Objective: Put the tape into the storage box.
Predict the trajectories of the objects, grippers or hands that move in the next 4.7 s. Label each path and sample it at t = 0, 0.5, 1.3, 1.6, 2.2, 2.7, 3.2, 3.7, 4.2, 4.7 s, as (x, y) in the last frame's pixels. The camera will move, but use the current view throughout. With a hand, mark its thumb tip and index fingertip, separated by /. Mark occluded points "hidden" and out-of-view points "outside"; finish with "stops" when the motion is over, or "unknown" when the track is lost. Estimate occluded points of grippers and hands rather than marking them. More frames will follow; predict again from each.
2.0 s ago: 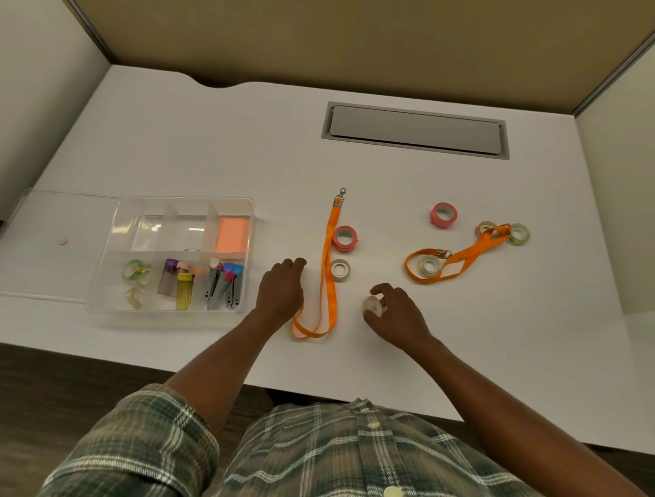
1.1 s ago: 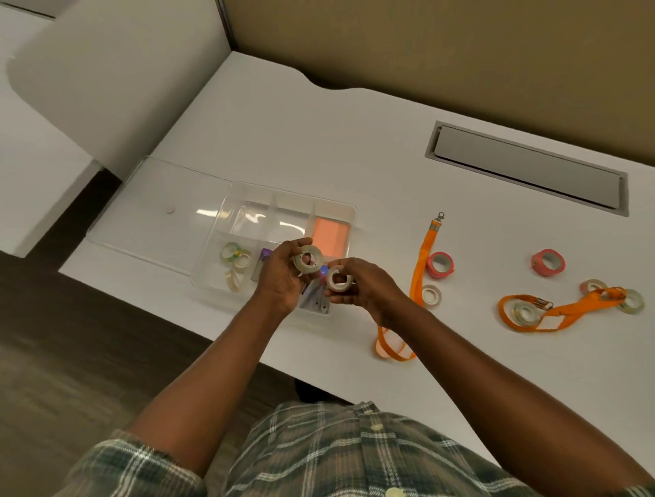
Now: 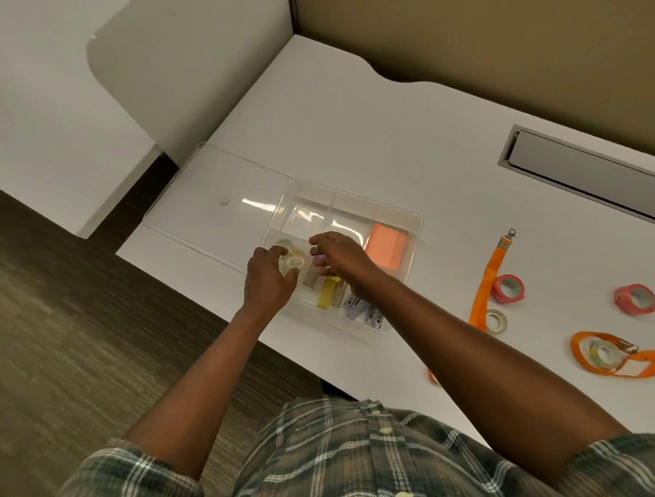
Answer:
clear tape roll: (494, 322) (494, 322) (515, 351) (546, 362) (544, 373) (510, 359) (455, 313) (375, 287) (292, 272) (284, 274)
clear tape roll with yellow-green label: (603, 355) (603, 355) (603, 355) (603, 355) (598, 355) (526, 358) (518, 325) (442, 281) (314, 265) (298, 259)
orange lanyard: (622, 360) (622, 360) (622, 360) (622, 360) (622, 360) (578, 361) (562, 364) (481, 324) stops
left hand: (297, 270)/(284, 251) (389, 271)/(380, 255) (524, 357)/(518, 336) (554, 380)/(557, 347) (560, 383)/(552, 377) (524, 368)/(519, 365) (476, 315)/(461, 326) (375, 285)/(380, 301) (301, 278)/(290, 273) (290, 286)/(278, 277)
right hand: (317, 241)/(310, 246) (423, 277)/(414, 273) (533, 369)/(531, 354) (555, 371)/(555, 367) (610, 372)/(608, 357) (534, 366)/(536, 358) (532, 310)/(518, 330) (422, 283)/(441, 270) (305, 275)/(313, 264) (296, 273)/(295, 246)

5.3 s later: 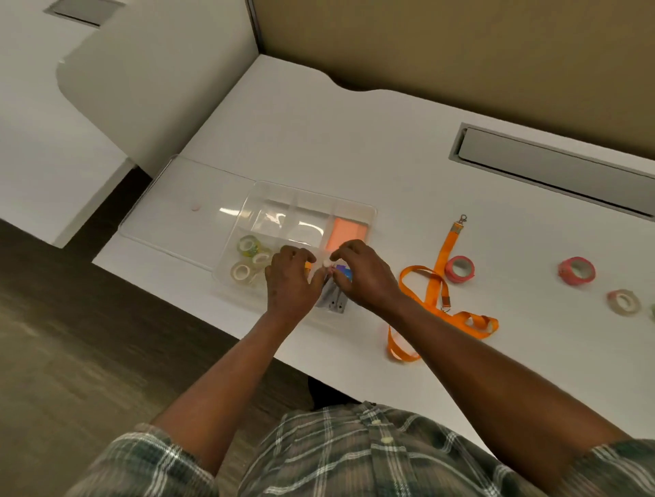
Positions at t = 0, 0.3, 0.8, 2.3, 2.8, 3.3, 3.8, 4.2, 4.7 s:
beige clear tape roll: (623, 301) (623, 301) (623, 301) hidden (388, 276) (250, 260) hidden hidden hidden
greenish clear tape roll: outside outside outside (548, 335) (405, 264) (280, 250) (294, 253) stops
clear plastic storage box: (297, 252) (297, 252) (297, 252) (297, 252) (297, 252) (297, 252) (297, 252) (309, 254) (356, 262)
left hand: (325, 270)/(315, 262) (418, 287)/(409, 276) (528, 334)/(520, 318) (516, 333)/(537, 313) (387, 286)/(386, 257) (256, 268)/(241, 248) (257, 265)/(232, 238) (287, 263)/(256, 236) (325, 268)/(296, 240)
right hand: (336, 271)/(338, 258) (434, 291)/(436, 278) (609, 332)/(623, 316) (563, 344)/(580, 326) (396, 269)/(408, 248) (260, 256)/(265, 231) (302, 245)/(312, 216) (368, 279)/(383, 246) (423, 279)/(445, 255)

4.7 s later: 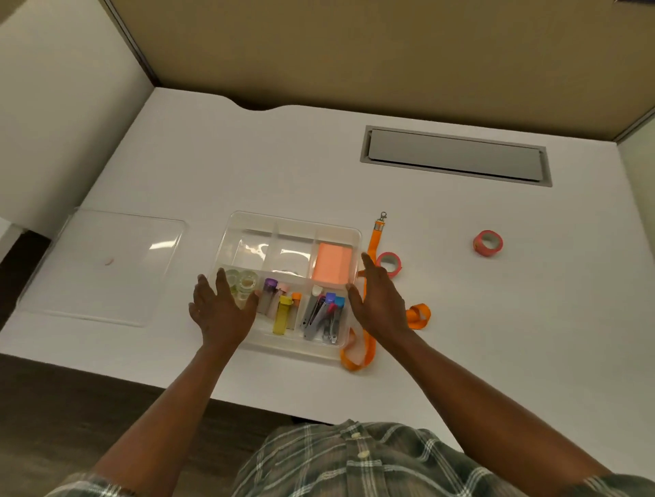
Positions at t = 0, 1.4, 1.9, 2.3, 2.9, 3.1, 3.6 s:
red tape roll: (389, 264) (400, 287) (375, 291) (305, 272) (298, 265) (298, 261) hidden
red tape roll: (488, 243) (490, 243) (460, 270) (344, 244) (293, 247) stops
left hand: (255, 296)/(219, 273) (430, 301)/(418, 261) (400, 304)/(384, 273) (317, 282)/(299, 253) (298, 263)/(286, 246) (294, 261)/(282, 247) (297, 254)/(287, 236)
right hand: (350, 284)/(366, 256) (484, 275)/(495, 248) (451, 276)/(460, 274) (332, 256)/(339, 230) (294, 250)/(289, 239) (290, 249)/(289, 242) (369, 250)/(379, 250)

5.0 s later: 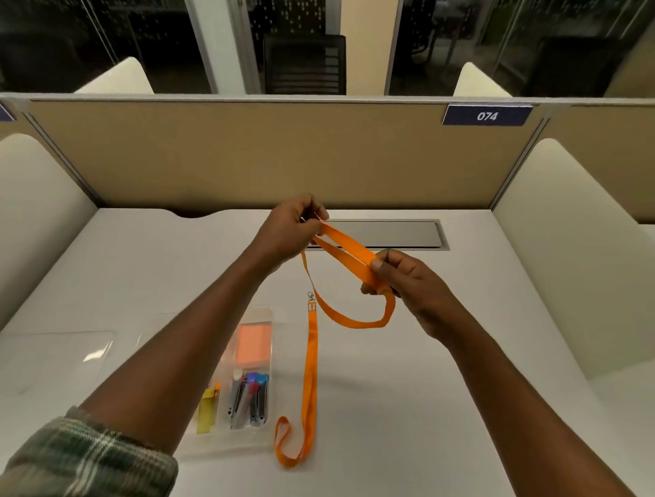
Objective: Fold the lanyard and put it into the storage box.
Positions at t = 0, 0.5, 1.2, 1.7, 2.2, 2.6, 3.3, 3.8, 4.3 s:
orange lanyard: (350, 272) (358, 256) (362, 252) (364, 256) (360, 282) (358, 285) (334, 270) (367, 266) (378, 244)
left hand: (316, 224)/(324, 220) (319, 233)/(333, 221) (346, 226)/(338, 200) (363, 252)/(367, 257) (333, 261)/(318, 244) (360, 255)/(359, 239) (335, 239)/(352, 232) (368, 252)/(381, 272) (355, 259)/(369, 281)
right hand: (373, 263)/(363, 271) (402, 229)/(400, 224) (382, 224)/(381, 208) (385, 225)/(387, 213) (383, 240)/(377, 249) (371, 246)/(372, 254) (366, 259)/(343, 261) (378, 211)/(369, 192) (413, 197)/(399, 184)

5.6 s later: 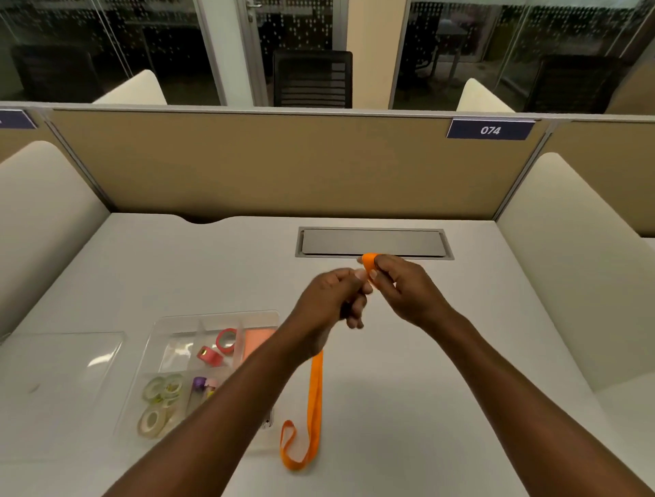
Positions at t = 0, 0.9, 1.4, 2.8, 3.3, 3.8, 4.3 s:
orange lanyard: (368, 262) (285, 305) (209, 332) (167, 353) stops
orange lanyard: (315, 391) (315, 391) (315, 391) (315, 391) (331, 396) (365, 339) (339, 339)
left hand: (361, 271)/(372, 294) (264, 304)/(274, 296) (203, 338)/(207, 334) (217, 339)/(207, 323) (316, 368)/(318, 334) (348, 305)/(351, 316) (337, 267)/(340, 266)
right hand: (376, 268)/(365, 268) (283, 295)/(266, 298) (216, 330)/(217, 334) (310, 387)/(330, 379) (330, 369)/(326, 363) (384, 294)/(390, 290) (361, 303)/(344, 314)

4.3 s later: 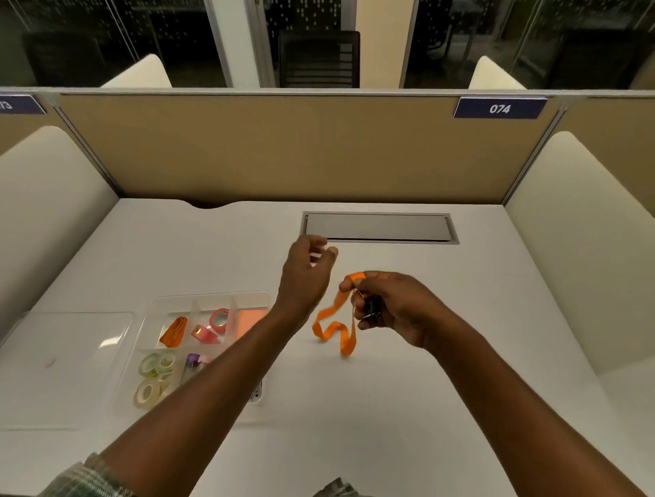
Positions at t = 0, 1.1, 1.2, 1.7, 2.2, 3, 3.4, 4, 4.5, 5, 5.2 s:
orange lanyard: (336, 316) (318, 235) (326, 237) (347, 224) (301, 252) (255, 318) (195, 328) (168, 324) (165, 320) (185, 322) (183, 321)
left hand: (334, 244)/(338, 244) (334, 242)/(315, 217) (335, 216)/(324, 192) (351, 225)/(365, 242) (263, 199)/(284, 204) (236, 293)/(241, 310) (177, 326)/(183, 325) (157, 332)/(170, 328) (159, 324)/(159, 328) (172, 329)/(173, 329) (175, 328)/(170, 326)
right hand: (357, 280)/(339, 290) (355, 170)/(322, 163) (347, 176)/(317, 172) (364, 171)/(338, 154) (318, 282)/(302, 299) (250, 302)/(243, 329) (184, 318)/(167, 331) (158, 327)/(163, 328) (177, 322)/(179, 316) (192, 337)/(194, 333) (191, 340)/(193, 334)

